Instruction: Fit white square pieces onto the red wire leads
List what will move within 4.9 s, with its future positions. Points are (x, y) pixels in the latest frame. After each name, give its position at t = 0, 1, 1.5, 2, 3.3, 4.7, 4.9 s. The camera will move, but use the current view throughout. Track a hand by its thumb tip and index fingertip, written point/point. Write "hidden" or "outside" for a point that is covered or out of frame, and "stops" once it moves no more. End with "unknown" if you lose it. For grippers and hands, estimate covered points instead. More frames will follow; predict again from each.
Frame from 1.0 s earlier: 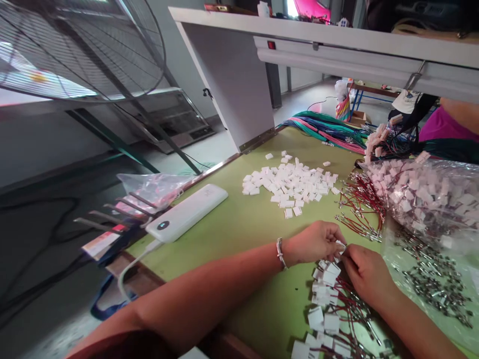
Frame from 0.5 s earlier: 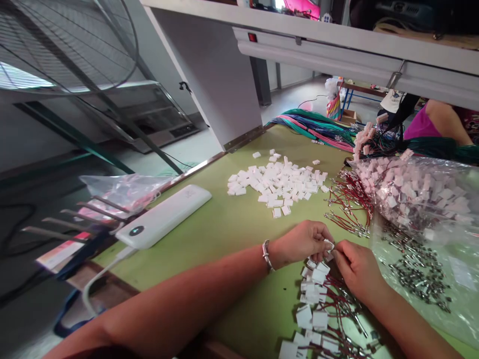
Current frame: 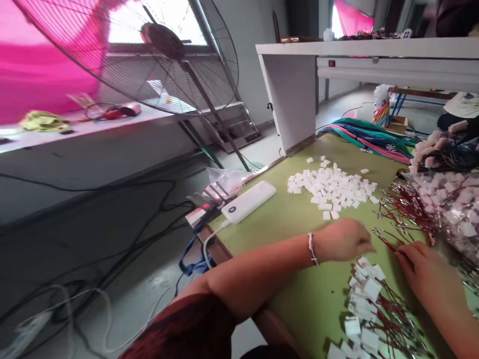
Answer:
white square connector: hidden (365, 232) (366, 227) (371, 233) (375, 250) hidden hidden
red wire lead: (389, 245) (387, 259) (395, 247) (395, 247) (385, 261) hidden hidden
white square connector: hidden hidden hidden hidden hidden (349, 216) (363, 223)
left hand: (369, 243)/(359, 249) (371, 227)/(368, 229) (367, 225)/(368, 225) (372, 229)/(369, 228) (382, 253)/(380, 252) (350, 219)/(351, 220) (367, 228)/(367, 225)
right hand: (396, 251)/(399, 254) (392, 267)/(395, 277) (406, 259)/(398, 257) (401, 263)/(394, 257) (390, 265)/(384, 269) (403, 253)/(401, 257) (398, 258)/(395, 261)

